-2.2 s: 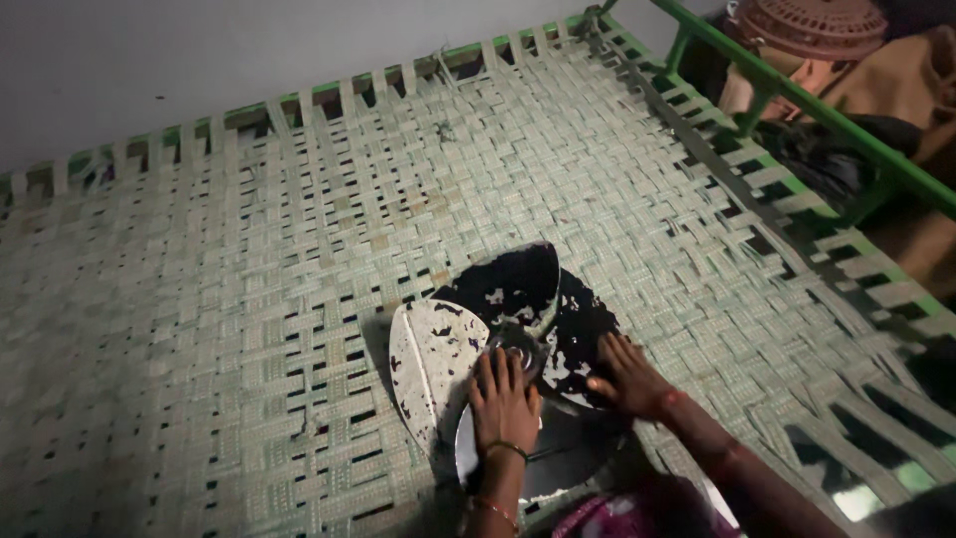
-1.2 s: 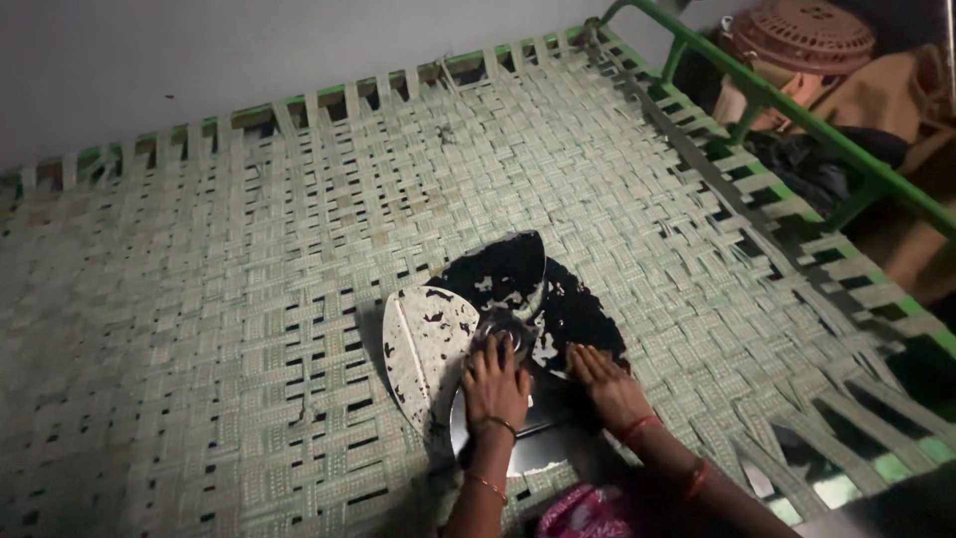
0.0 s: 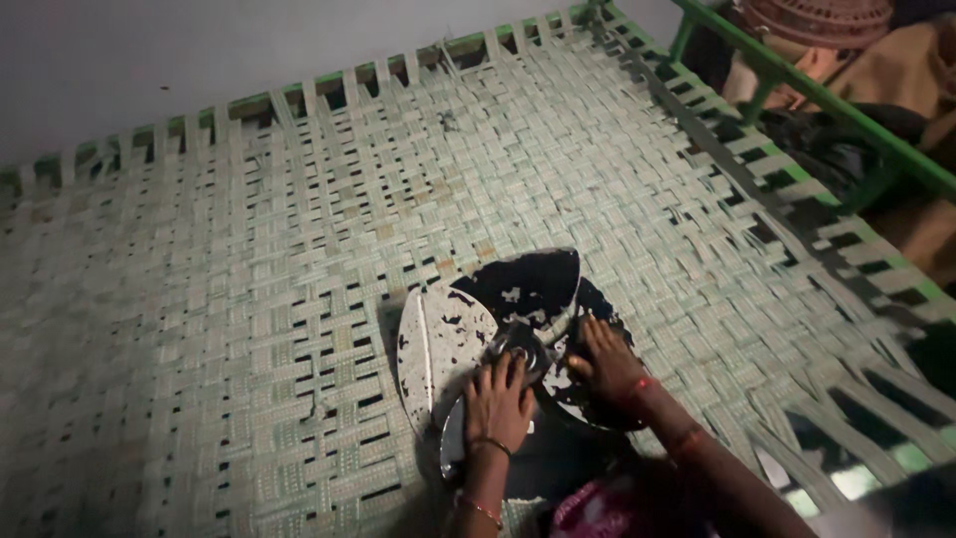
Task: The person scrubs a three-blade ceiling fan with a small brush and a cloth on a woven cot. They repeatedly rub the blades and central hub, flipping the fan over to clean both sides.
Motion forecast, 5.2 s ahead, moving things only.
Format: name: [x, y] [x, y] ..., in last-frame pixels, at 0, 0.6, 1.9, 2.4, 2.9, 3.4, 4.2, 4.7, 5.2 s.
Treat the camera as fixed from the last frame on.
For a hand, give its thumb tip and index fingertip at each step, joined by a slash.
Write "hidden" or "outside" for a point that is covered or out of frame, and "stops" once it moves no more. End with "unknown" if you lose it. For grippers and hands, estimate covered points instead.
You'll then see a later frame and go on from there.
small dark scrubbing cloth: [589, 350] [605, 368] [582, 317] [614, 383] [604, 345] [597, 407] [584, 383] [583, 309] [621, 406]
right hand: [570, 360]/[587, 321] [585, 385]/[606, 341] [563, 327]/[587, 287] [594, 402]/[611, 354] [581, 355]/[604, 312] [584, 439]/[594, 380] [569, 406]/[580, 354] [562, 318]/[588, 281] [600, 427]/[621, 380]

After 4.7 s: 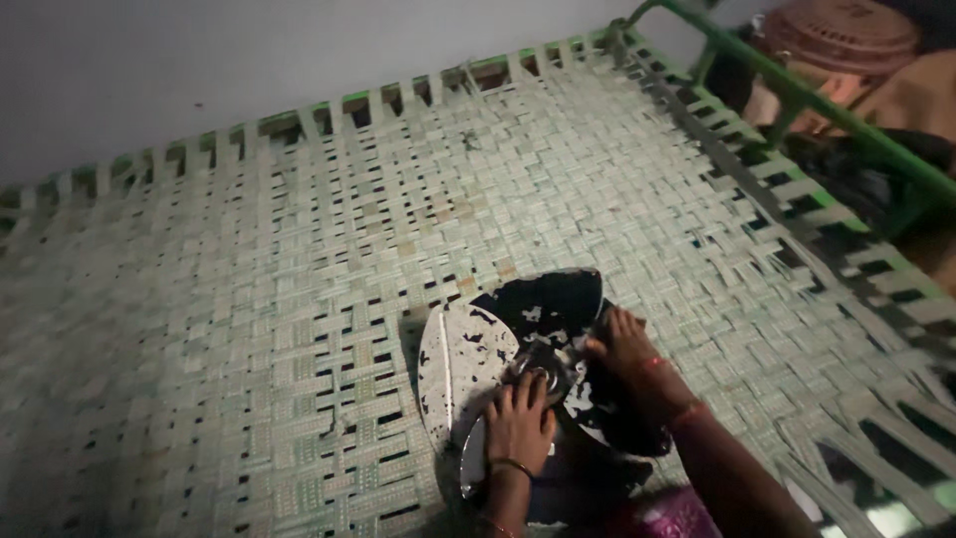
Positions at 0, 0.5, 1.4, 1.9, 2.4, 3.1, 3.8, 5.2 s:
small dark scrubbing cloth: [606, 332] [647, 434] [633, 399] [582, 391] [584, 437] [574, 423] [588, 395] [618, 365]
right hand: [585, 341]/[612, 303] [624, 455]/[646, 406] [611, 416]/[633, 364] [566, 407]/[581, 359] [563, 465]/[593, 403] [547, 446]/[587, 390] [564, 406]/[599, 369] [598, 374]/[622, 343]

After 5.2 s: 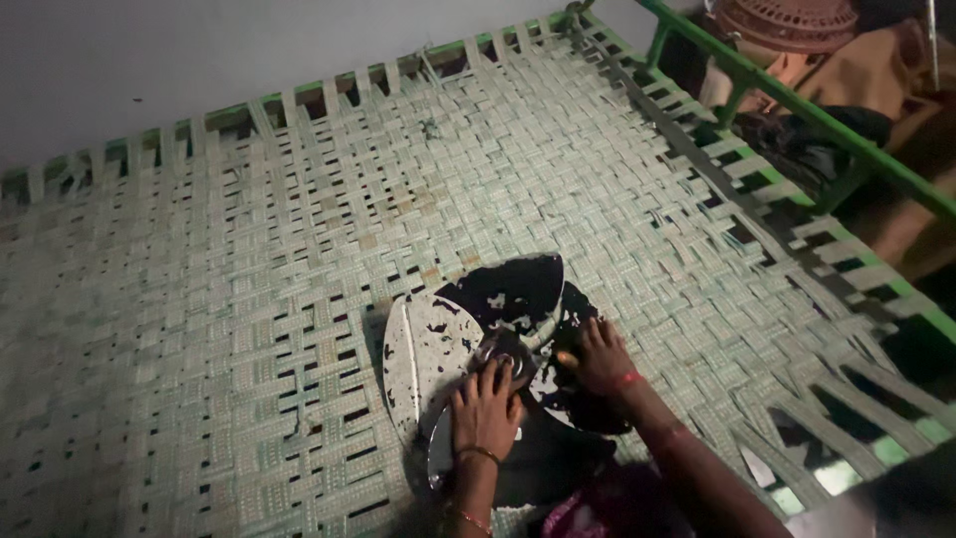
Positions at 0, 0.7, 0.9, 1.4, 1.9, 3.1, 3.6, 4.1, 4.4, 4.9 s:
small dark scrubbing cloth: [580, 347] [601, 392] [578, 406] [544, 408] [504, 351] [558, 403] [602, 425] [530, 393] [595, 432] [557, 378]
left hand: [515, 399]/[504, 360] [513, 400]/[501, 363] [513, 398]/[500, 363] [495, 391]/[480, 359] [491, 394]/[478, 363] [501, 399]/[485, 370] stops
right hand: [561, 357]/[583, 325] [579, 410]/[610, 365] [553, 425]/[584, 377] [560, 418]/[546, 391] [509, 367]/[497, 346] [562, 422]/[545, 406] [614, 455]/[583, 422] [530, 409]/[518, 394] [601, 438]/[586, 424] [555, 386]/[549, 368]

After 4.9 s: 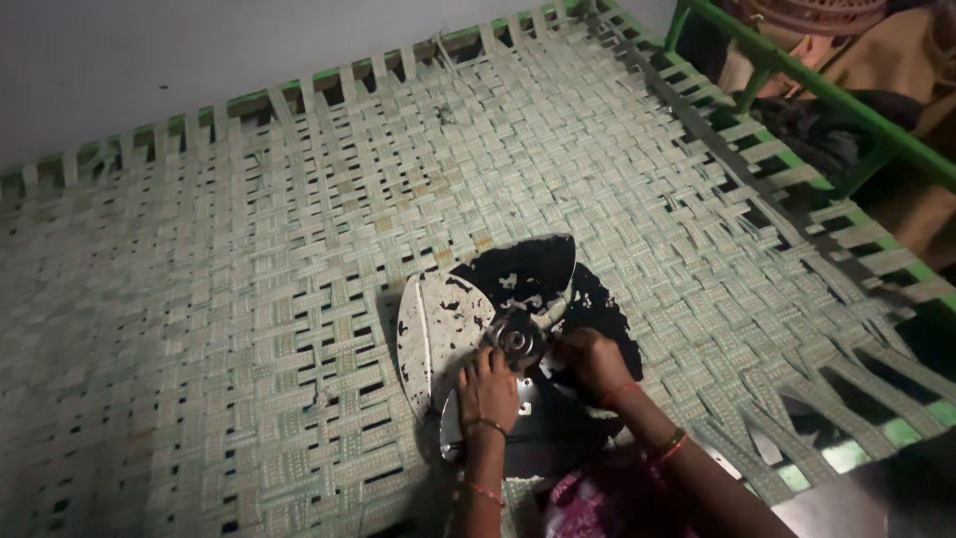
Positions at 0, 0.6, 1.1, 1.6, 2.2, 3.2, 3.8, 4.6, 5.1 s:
small dark scrubbing cloth: [565, 356] [583, 283] [627, 392] [590, 319] [583, 326] [570, 369] [596, 395] [595, 399] [611, 374]
left hand: [509, 372]/[497, 350] [514, 366]/[499, 346] [517, 373]/[498, 345] [525, 380]/[507, 344] [527, 375]/[509, 342] [544, 357]/[539, 357] [546, 371]/[532, 345] [554, 376]/[535, 350] [544, 370]/[527, 357]
right hand: [562, 363]/[557, 346] [575, 282]/[568, 277] [624, 394]/[610, 377] [588, 321]/[582, 314] [588, 325]/[587, 321] [568, 377]/[564, 360] [598, 393]/[584, 380] [600, 395]/[593, 384] [617, 363]/[607, 362]

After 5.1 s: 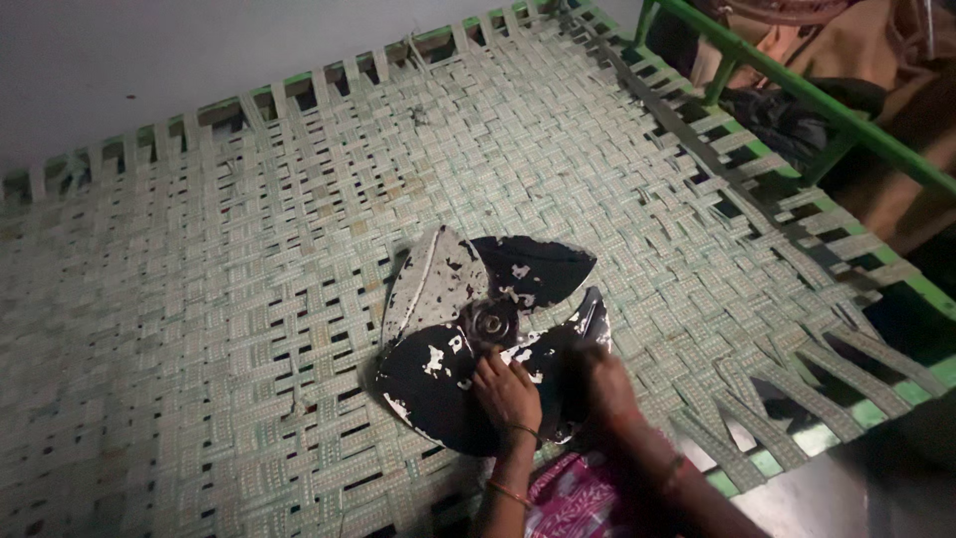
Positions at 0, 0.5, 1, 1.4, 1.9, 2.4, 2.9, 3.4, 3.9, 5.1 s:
small dark scrubbing cloth: [581, 365] [580, 384] [573, 324] [528, 345] [558, 355] [537, 358] [547, 322] [529, 371] [541, 306] [565, 333]
left hand: [515, 364]/[498, 351] [510, 361]/[492, 357] [475, 366]/[466, 357] [498, 375]/[482, 336] [510, 368]/[488, 331] [491, 373]/[483, 331] stops
right hand: [586, 354]/[578, 353] [586, 357]/[576, 357] [591, 340]/[575, 321] [534, 359]/[524, 328] [576, 367]/[552, 338] [520, 375]/[525, 337] [544, 302]/[547, 306] [528, 396]/[525, 348] [525, 317]/[546, 284] [549, 340]/[566, 311]

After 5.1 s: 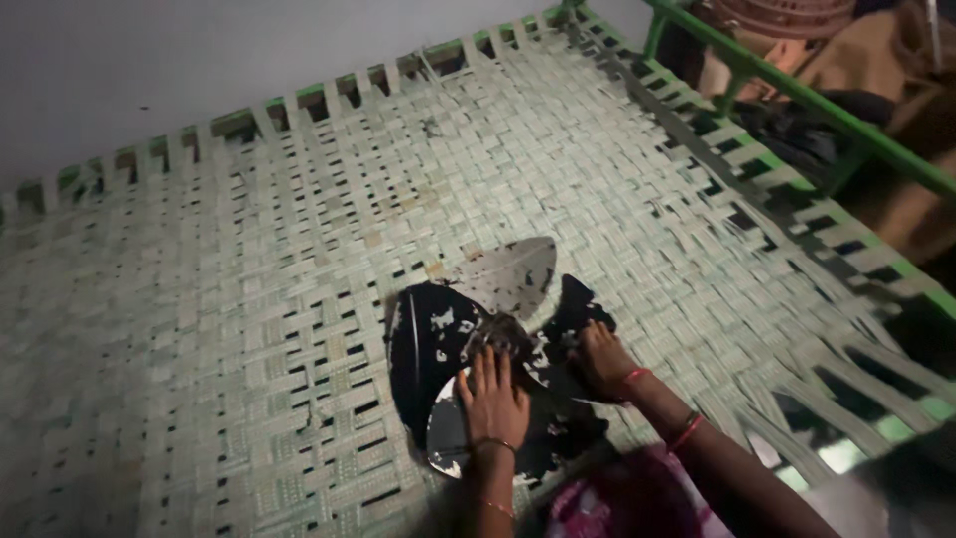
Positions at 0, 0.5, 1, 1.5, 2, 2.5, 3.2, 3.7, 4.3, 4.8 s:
small dark scrubbing cloth: [584, 347] [565, 298] [579, 377] [537, 366] [553, 335] [583, 339] [573, 324] [583, 341] [585, 343] [560, 357]
right hand: [568, 354]/[584, 325] [551, 312]/[567, 276] [574, 396]/[568, 358] [524, 383]/[527, 344] [538, 352]/[550, 322] [565, 353]/[573, 318] [553, 341]/[563, 304] [572, 355]/[575, 320] [577, 357]/[576, 318] [560, 378]/[556, 340]

